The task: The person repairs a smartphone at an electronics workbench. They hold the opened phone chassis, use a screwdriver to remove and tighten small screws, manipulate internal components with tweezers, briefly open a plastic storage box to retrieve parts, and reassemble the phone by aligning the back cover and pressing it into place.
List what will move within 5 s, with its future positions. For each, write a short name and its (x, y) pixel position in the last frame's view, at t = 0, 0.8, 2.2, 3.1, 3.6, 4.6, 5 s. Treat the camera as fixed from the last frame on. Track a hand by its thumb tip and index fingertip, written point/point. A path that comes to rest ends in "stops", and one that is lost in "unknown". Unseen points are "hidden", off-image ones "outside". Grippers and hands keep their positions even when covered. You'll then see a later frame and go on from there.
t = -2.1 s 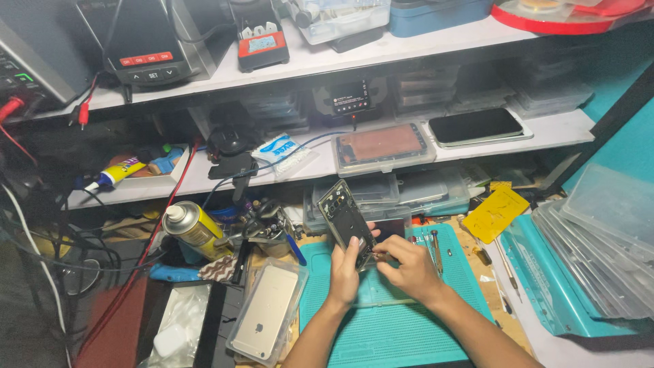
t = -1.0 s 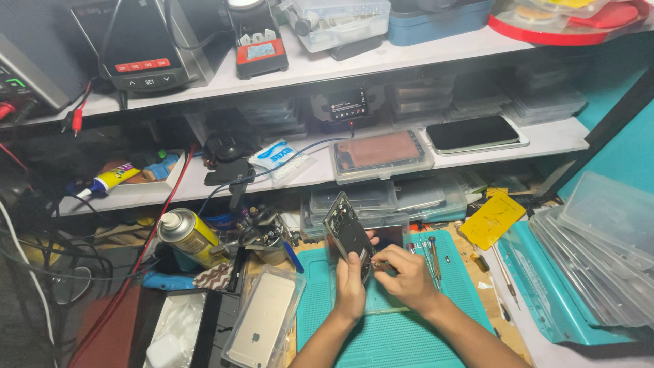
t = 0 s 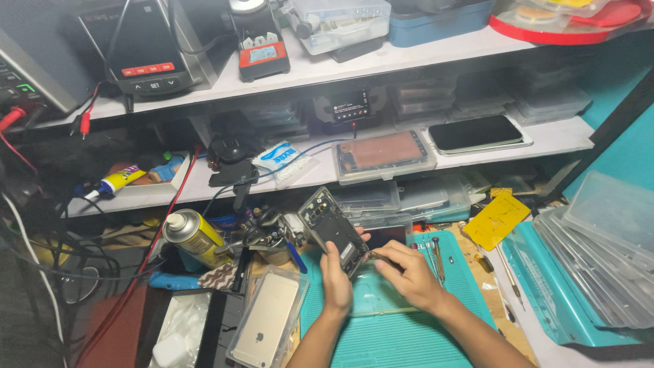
opened black smartphone chassis: (333, 231) (321, 229) (341, 230) (332, 230) (345, 231) (321, 226) (325, 227)
slim metal blade tool: (386, 260) (379, 267) (385, 264) (387, 262) (386, 267) (381, 263) (376, 268)
left hand: (326, 241)/(353, 227) (311, 241)/(345, 227) (343, 250)/(356, 229) (329, 244)/(349, 226) (338, 245)/(365, 232) (340, 243)/(342, 222) (343, 242)/(350, 221)

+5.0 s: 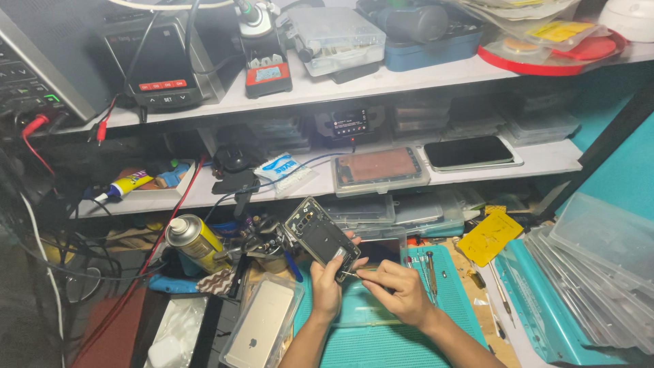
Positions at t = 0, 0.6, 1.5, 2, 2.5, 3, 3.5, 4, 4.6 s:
opened black smartphone chassis: (322, 238) (321, 237) (343, 240) (356, 243) (358, 244) (316, 234) (318, 235) (323, 237) (325, 237)
slim metal blade tool: (370, 280) (373, 281) (380, 275) (384, 282) (386, 281) (384, 281) (370, 290) stops
left hand: (339, 253)/(347, 233) (328, 249)/(346, 231) (338, 255)/(359, 237) (356, 266)/(370, 245) (362, 264)/(371, 246) (298, 244)/(337, 228) (299, 248)/(334, 226) (310, 254)/(337, 229) (313, 254)/(339, 229)
right hand: (368, 284)/(360, 271) (370, 282)/(363, 269) (371, 282)/(371, 269) (374, 283)/(373, 274) (373, 282)/(375, 278) (379, 287)/(384, 282) (361, 293)/(354, 277) stops

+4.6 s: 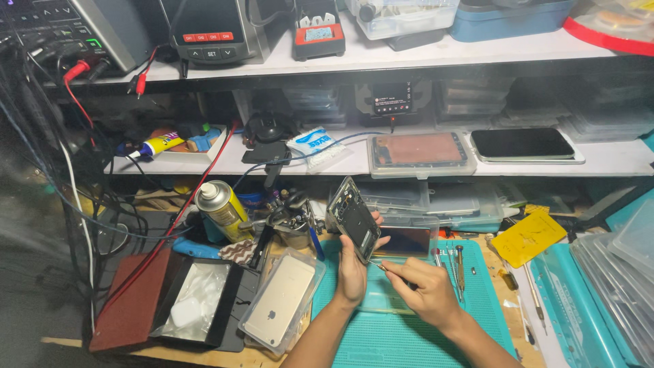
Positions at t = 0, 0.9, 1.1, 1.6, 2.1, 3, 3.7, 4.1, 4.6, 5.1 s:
opened black smartphone chassis: (354, 219) (362, 222) (362, 221) (362, 221) (357, 219) (342, 216) (342, 217) (342, 212) (347, 216) (353, 224)
slim metal blade tool: (396, 275) (395, 271) (399, 271) (400, 276) (403, 267) hidden hidden (408, 250) (410, 262) (407, 263)
left hand: (340, 234)/(368, 212) (352, 241)/(376, 218) (353, 240)/(376, 218) (353, 239)/(376, 218) (344, 233)/(369, 214) (341, 226)/(362, 214) (348, 225)/(365, 214) (373, 241)/(373, 217) (377, 242)/(377, 220) (381, 247)/(381, 223)
right hand: (390, 276)/(384, 262) (395, 270)/(386, 264) (394, 271)/(386, 264) (394, 273)/(387, 268) (397, 273)/(393, 262) (394, 284)/(405, 282) (401, 274)/(396, 250) (408, 260)/(403, 236) (404, 263)/(401, 250) (401, 264)/(401, 253)

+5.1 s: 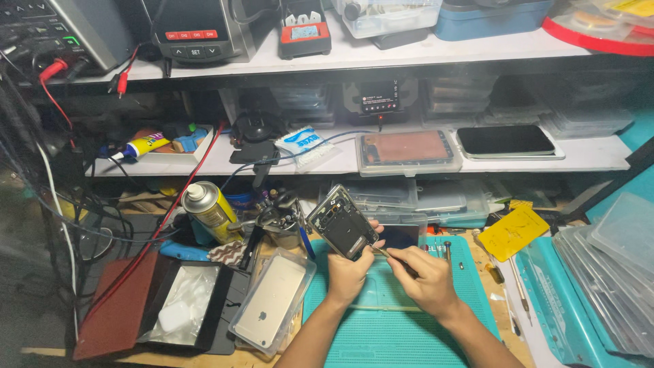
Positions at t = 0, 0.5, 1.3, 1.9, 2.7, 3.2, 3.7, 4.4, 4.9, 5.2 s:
opened black smartphone chassis: (342, 223) (344, 224) (357, 229) (357, 228) (358, 228) (358, 228) (359, 226) (360, 227) (357, 225) (342, 219)
left hand: (370, 245)/(370, 222) (370, 246)/(370, 222) (374, 248)/(375, 225) (374, 246)/(374, 225) (374, 247)/(375, 225) (373, 247)/(374, 224) (376, 247)/(375, 224) (376, 249)/(376, 225) (372, 249)/(375, 226) (357, 239)/(370, 224)

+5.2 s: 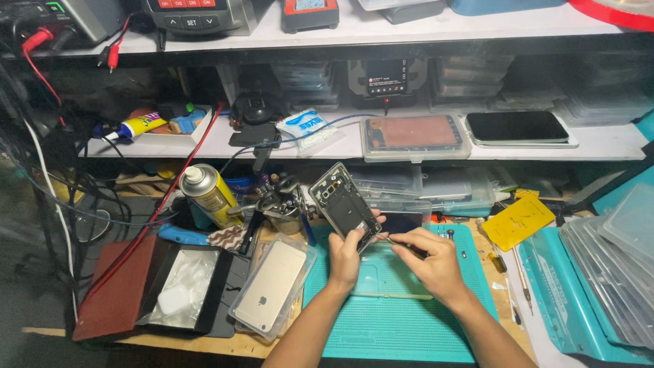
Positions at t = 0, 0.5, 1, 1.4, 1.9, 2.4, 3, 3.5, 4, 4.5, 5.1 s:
opened black smartphone chassis: (344, 205) (361, 210) (367, 211) (367, 211) (370, 211) (364, 209) (339, 202) (342, 203) (343, 203) (370, 217) (366, 214)
left hand: (359, 226)/(372, 211) (376, 232)/(391, 219) (380, 235)/(393, 221) (379, 233)/(393, 221) (379, 235)/(396, 225) (379, 232)/(390, 222) (367, 231)/(371, 207) (372, 231)/(375, 208) (373, 231)/(376, 212) (378, 241)/(386, 218) (376, 238)/(381, 217)
right hand: (393, 248)/(391, 235) (396, 252)/(395, 237) (396, 251)/(396, 240) (395, 255)/(396, 246) (394, 255)/(400, 247) (396, 253)/(399, 242) (393, 249)/(390, 234) (394, 249)/(387, 233) (394, 250)/(389, 237) (400, 244)/(398, 256) (398, 246)/(393, 244)

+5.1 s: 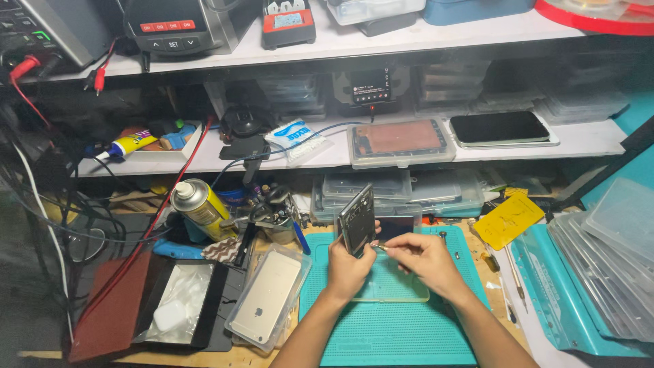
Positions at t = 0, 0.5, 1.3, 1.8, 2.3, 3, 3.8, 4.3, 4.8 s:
opened black smartphone chassis: (358, 220) (357, 218) (355, 216) (352, 215) (346, 209) (360, 215) (372, 219) (327, 207) (338, 213)
slim metal blade tool: (399, 250) (400, 250) (399, 250) (397, 249) (410, 242) (398, 257) (396, 261) (402, 253) (403, 239)
left hand: (369, 243)/(373, 222) (370, 244)/(373, 221) (371, 243)/(374, 219) (370, 242)/(372, 219) (373, 240)/(375, 219) (382, 250)/(387, 227) (381, 250)/(383, 225) (354, 232)/(353, 207) (361, 230)/(361, 209)
right hand: (392, 251)/(387, 249) (391, 252)/(386, 247) (391, 255)/(387, 247) (393, 258)/(389, 252) (398, 245)/(394, 229) (388, 254)/(388, 245) (390, 258)/(395, 249) (398, 254)/(394, 248) (395, 242)/(394, 222)

